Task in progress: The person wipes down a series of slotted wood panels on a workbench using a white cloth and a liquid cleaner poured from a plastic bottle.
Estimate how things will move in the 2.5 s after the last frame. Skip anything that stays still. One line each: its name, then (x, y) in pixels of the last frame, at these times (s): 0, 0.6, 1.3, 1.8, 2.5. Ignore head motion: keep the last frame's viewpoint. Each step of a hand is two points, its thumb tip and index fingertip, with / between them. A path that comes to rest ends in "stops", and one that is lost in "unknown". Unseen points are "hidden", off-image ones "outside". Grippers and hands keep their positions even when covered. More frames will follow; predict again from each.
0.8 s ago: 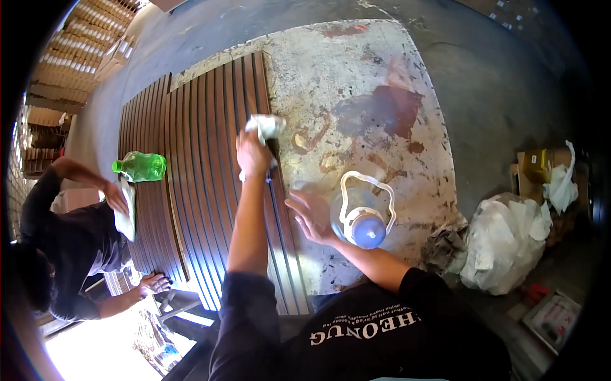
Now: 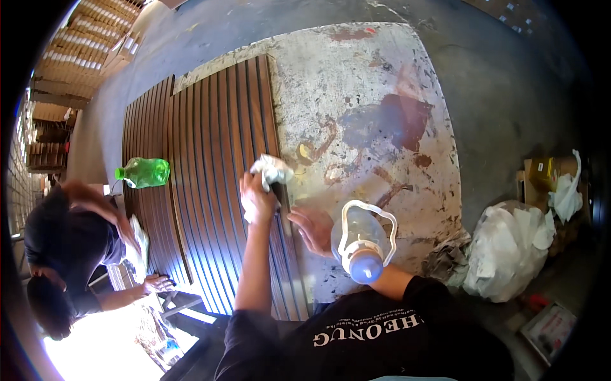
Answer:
white cloth: (267, 175) (255, 140) (262, 143) (258, 99) (266, 142)
left hand: (264, 185)/(265, 173) (249, 156)/(250, 149) (256, 150)/(258, 139) (251, 106)/(253, 102) (260, 155)/(261, 145)
right hand: (302, 230)/(291, 214) (304, 232)/(286, 220) (296, 243)/(286, 220) (300, 245)/(287, 221) (295, 243)/(292, 209)

